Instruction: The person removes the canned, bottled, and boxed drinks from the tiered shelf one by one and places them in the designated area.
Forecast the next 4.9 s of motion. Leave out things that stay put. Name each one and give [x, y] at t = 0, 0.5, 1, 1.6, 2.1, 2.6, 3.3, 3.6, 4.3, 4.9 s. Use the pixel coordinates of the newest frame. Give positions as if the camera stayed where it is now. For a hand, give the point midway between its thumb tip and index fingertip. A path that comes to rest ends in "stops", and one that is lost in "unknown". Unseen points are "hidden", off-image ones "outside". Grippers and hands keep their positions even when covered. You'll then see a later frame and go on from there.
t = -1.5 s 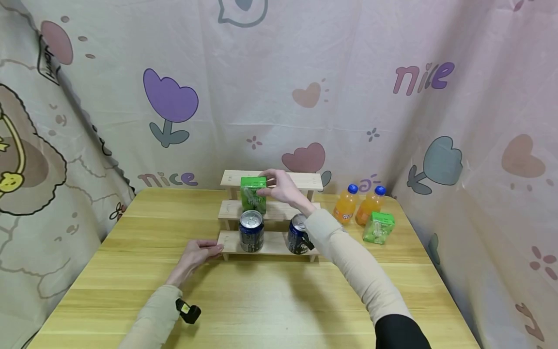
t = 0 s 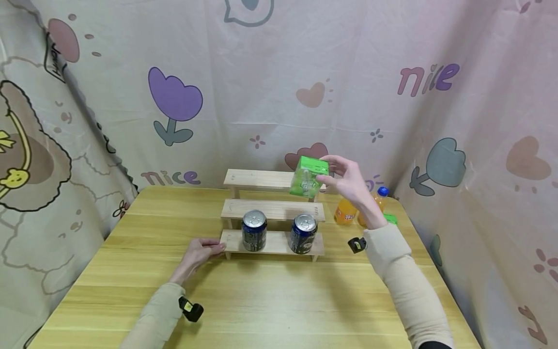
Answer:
green drink carton: [309, 177] [334, 184] [348, 198] [353, 209] [352, 216] [350, 221] [349, 224] [349, 225] [352, 226] [354, 226]
right hand: [313, 170] [341, 178] [355, 191] [359, 201] [357, 210] [352, 215] [349, 218] [350, 219] [353, 219] [359, 221]

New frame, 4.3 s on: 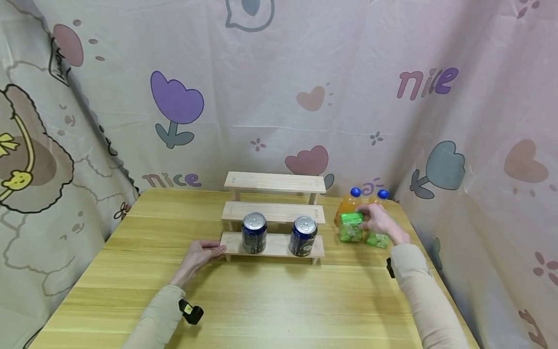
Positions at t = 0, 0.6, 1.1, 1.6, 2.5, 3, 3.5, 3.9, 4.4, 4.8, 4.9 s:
right hand: [353, 222] [358, 223] [359, 221] [360, 219] [320, 228] [301, 231] [296, 231] [296, 230] [297, 231] [303, 231] [306, 231]

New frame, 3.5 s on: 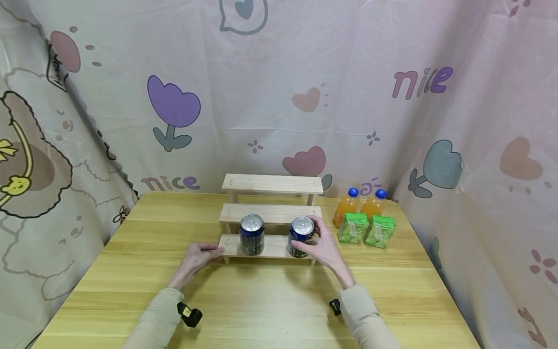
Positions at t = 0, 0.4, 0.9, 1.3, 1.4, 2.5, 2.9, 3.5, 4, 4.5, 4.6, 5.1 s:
dark blue drink can: [301, 237] [301, 237] [301, 237] [307, 237] [310, 237] [358, 240] [374, 243] [383, 247] stops
right hand: [294, 232] [294, 231] [294, 232] [301, 232] [303, 232] [356, 235] [372, 239] [382, 244] stops

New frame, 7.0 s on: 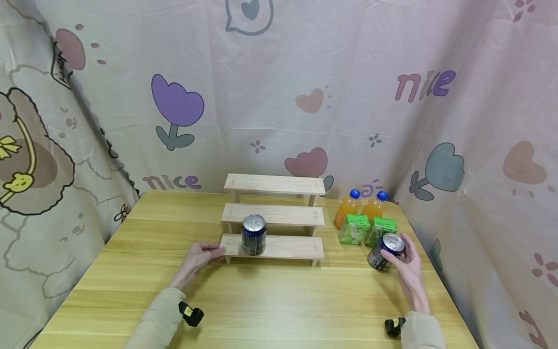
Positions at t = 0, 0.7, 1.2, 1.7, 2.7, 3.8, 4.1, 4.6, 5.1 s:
dark blue drink can: [254, 235] [254, 235] [254, 235] [254, 235] [253, 234] [253, 234] [255, 234] [273, 229] [303, 227]
right hand: [391, 244] [382, 231] [325, 225] [275, 226] [244, 229] [243, 229] [246, 228] [264, 223] [298, 221]

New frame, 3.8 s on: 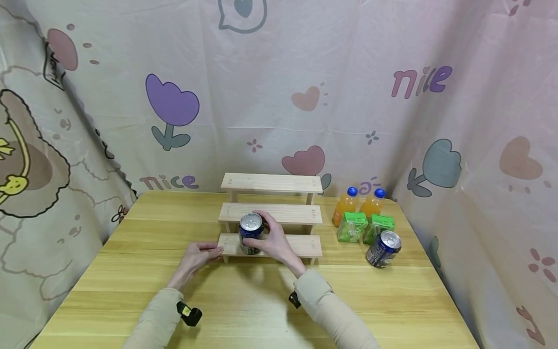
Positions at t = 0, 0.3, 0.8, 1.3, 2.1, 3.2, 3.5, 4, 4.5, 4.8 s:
dark blue drink can: [251, 234] [253, 233] [270, 228] [301, 226] [345, 233] [353, 243] stops
right hand: [240, 228] [243, 228] [261, 222] [295, 220] [341, 227] [350, 238] stops

